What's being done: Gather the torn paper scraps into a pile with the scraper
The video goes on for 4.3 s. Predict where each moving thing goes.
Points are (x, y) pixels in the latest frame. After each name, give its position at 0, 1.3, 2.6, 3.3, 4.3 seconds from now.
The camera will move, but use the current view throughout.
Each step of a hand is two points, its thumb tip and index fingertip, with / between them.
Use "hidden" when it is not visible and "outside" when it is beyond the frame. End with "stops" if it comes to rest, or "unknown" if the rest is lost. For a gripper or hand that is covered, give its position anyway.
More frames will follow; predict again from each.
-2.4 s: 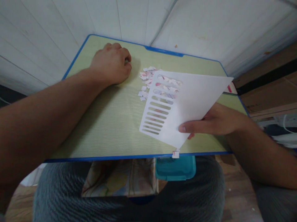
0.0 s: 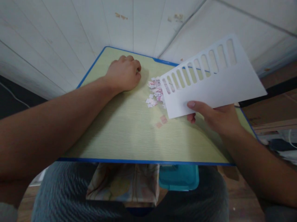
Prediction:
white slotted plastic scraper: (213, 80) hidden (203, 91) (200, 91) (181, 120)

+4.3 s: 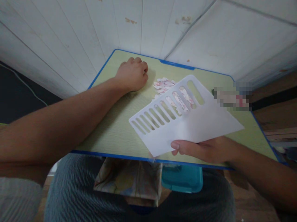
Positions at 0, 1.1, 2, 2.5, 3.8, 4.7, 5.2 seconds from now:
white slotted plastic scraper: (186, 120) hidden (202, 82) (184, 75) (212, 87) (210, 84) (218, 77)
pile of torn paper scraps: (170, 91) (170, 91) (170, 91) (167, 98) (164, 90) stops
left hand: (145, 74)/(148, 74) (143, 75)/(145, 74) (142, 74)/(143, 74) (139, 72)/(142, 74) (141, 70)/(145, 70) (142, 70)/(147, 71) (143, 70)/(149, 70)

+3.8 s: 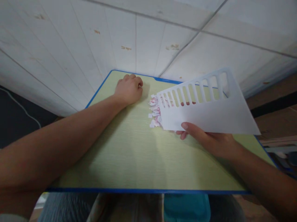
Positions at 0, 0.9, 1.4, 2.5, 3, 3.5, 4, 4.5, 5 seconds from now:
white slotted plastic scraper: (207, 107) (205, 104) (212, 100) (195, 114) (202, 107) (202, 111) (208, 103) (210, 102) (213, 101)
left hand: (138, 88)/(142, 87) (139, 88)/(144, 88) (140, 88)/(145, 88) (141, 88)/(144, 87) stops
right hand: (181, 126)/(184, 139) (180, 125)/(187, 138) (182, 122)/(191, 140) (179, 137)/(187, 149) (181, 128)/(190, 140) (182, 132)/(192, 141) (183, 122)/(193, 136) (186, 119)/(194, 132) (187, 122)/(198, 134)

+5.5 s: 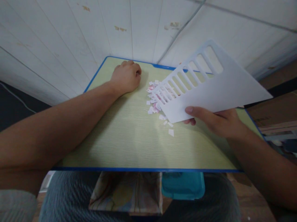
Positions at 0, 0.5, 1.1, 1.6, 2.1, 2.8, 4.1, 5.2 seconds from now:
white slotted plastic scraper: (208, 86) (205, 86) (204, 86) (199, 87) (200, 92) (193, 100) (194, 93) (192, 93)
right hand: (180, 110)/(190, 121) (179, 110)/(191, 124) (178, 108)/(189, 122) (174, 110)/(187, 124) (178, 118)/(191, 127) (180, 128)/(191, 131) (176, 126)/(189, 133) (170, 123)/(182, 135)

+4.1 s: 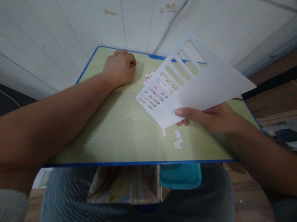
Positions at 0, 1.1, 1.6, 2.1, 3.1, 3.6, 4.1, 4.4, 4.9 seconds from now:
white slotted plastic scraper: (191, 83) (189, 84) (181, 104) (188, 91) (185, 116) (194, 85) (188, 94) (188, 87) (177, 107)
right hand: (173, 119)/(186, 126) (166, 115)/(179, 128) (161, 148)/(162, 148) (162, 136)/(175, 147) (182, 147)/(193, 152) (185, 116)/(193, 117) (181, 120)/(189, 119) (178, 115)/(188, 111) (176, 131)/(177, 127)

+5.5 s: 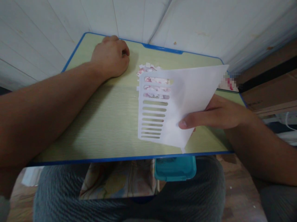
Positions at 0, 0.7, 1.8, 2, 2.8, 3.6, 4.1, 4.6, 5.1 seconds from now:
white slotted plastic scraper: (178, 104) (193, 70) (215, 47) (208, 52) (192, 71) (178, 97) (175, 103) (173, 112) (196, 65)
small white paper scrap: hidden hidden (157, 112) (157, 112) (153, 118) (168, 147) (172, 154) hidden hidden
left hand: (125, 56)/(127, 56) (126, 57)/(127, 56) (126, 57)/(130, 57) (125, 57)/(130, 58) (125, 57)/(129, 57) (125, 57)/(130, 58) (129, 60)/(134, 59) stops
right hand: (176, 130)/(179, 126) (179, 108)/(188, 106) (183, 81)/(188, 91) (174, 90)/(182, 100) (168, 99)/(178, 110) (172, 127)/(182, 126) (172, 133)/(180, 131) (173, 142)/(181, 137) (176, 97)/(184, 99)

